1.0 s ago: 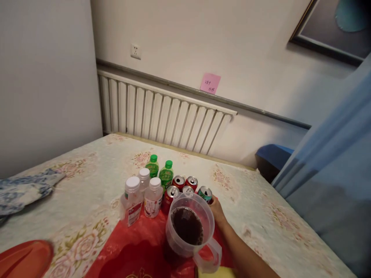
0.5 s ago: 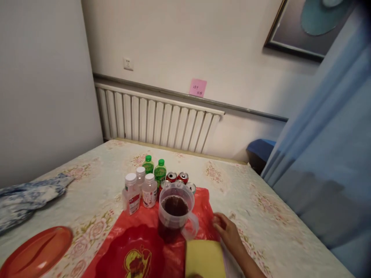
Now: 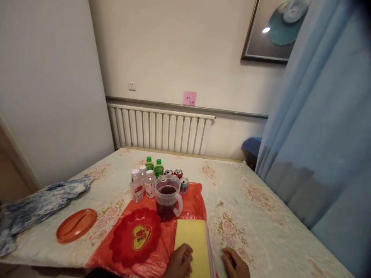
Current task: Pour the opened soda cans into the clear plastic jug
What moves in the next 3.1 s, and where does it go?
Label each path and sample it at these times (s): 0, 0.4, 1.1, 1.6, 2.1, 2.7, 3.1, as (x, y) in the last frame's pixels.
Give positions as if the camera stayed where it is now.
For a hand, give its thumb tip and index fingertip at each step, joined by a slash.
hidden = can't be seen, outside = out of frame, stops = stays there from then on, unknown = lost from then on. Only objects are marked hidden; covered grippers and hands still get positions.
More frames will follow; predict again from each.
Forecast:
left hand: (194, 256)/(192, 255) (196, 253)/(193, 257) (197, 208)/(199, 226) (193, 209)/(196, 225) stops
right hand: (224, 255)/(221, 253) (228, 259)/(224, 260) (226, 212)/(223, 234) (222, 211)/(219, 232) stops

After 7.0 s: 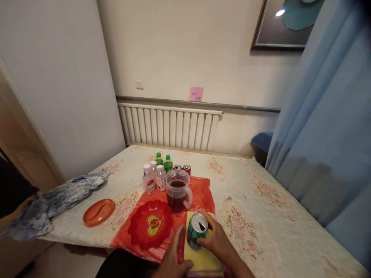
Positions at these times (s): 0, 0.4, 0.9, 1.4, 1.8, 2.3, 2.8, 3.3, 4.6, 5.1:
green soda can: (197, 231) (189, 244) (183, 243) (175, 240) (161, 225) (148, 198) (147, 191) (143, 189) (143, 192) (141, 193)
left hand: (192, 263)/(184, 226) (189, 268)/(190, 230) (184, 266)/(185, 228) (184, 261)/(180, 227) (167, 239)/(161, 216) (156, 210)/(154, 194) (156, 202)/(155, 188) (155, 200)/(153, 187) (155, 203)/(155, 189) (154, 203)/(155, 188)
right hand: (201, 240)/(198, 211) (195, 258)/(187, 225) (193, 258)/(183, 225) (186, 256)/(178, 222) (187, 234)/(184, 214) (191, 198)/(194, 196) (182, 190)/(183, 199) (183, 187)/(185, 197) (186, 178)/(195, 187) (182, 177)/(193, 185)

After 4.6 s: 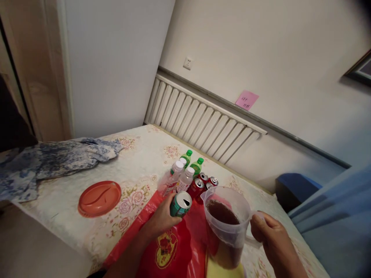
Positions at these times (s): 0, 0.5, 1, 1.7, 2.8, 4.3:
right hand: (251, 213)/(258, 232) (248, 210)/(258, 228) (243, 208)/(255, 225) (237, 208)/(248, 222) (235, 208)/(248, 223) (234, 209)/(248, 223)

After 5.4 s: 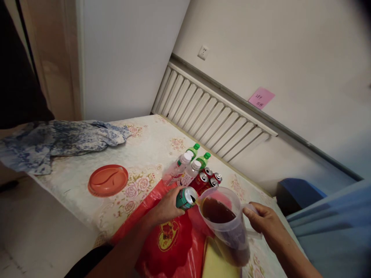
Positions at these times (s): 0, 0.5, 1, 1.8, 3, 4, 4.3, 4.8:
green soda can: (186, 198) (186, 199) (186, 199) (186, 198) (184, 196) (187, 196) (187, 199) (191, 207)
clear plastic jug: (225, 225) (226, 224) (225, 225) (224, 225) (216, 206) (220, 205) stops
left hand: (182, 211)/(188, 190) (182, 211)/(188, 191) (182, 211)/(188, 190) (182, 211)/(188, 191) (181, 208)/(185, 187) (183, 210)/(187, 189) (184, 212)/(188, 190) (184, 222)/(192, 199)
right hand: (242, 207)/(253, 220) (241, 206)/(252, 220) (241, 207)/(252, 220) (241, 206)/(252, 220) (246, 204)/(246, 223) unknown

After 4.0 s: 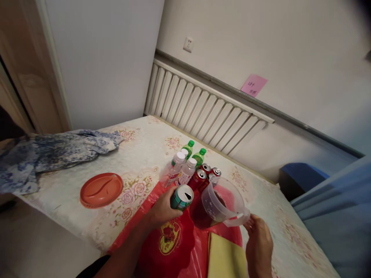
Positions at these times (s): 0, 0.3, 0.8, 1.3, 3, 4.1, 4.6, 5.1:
green soda can: (182, 198) (183, 200) (187, 208) (193, 218) (248, 192) (245, 195) stops
left hand: (181, 211)/(183, 189) (181, 214)/(185, 190) (182, 224)/(190, 199) (186, 234)/(198, 208) unknown

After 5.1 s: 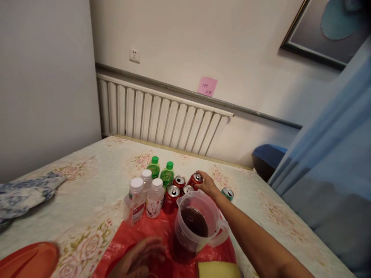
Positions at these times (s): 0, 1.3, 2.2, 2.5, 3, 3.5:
red soda can: (195, 181) (147, 268) (137, 243) (139, 244) (141, 246) (147, 248)
red scalloped plastic bowl: (142, 260) (142, 260) outside outside outside outside
left hand: (144, 267)/(159, 241) outside/(149, 245) outside/(136, 223) outside/(138, 227) outside/(139, 226) outside/(144, 232)
right hand: (196, 184)/(195, 173) outside/(144, 243) outside outside outside outside

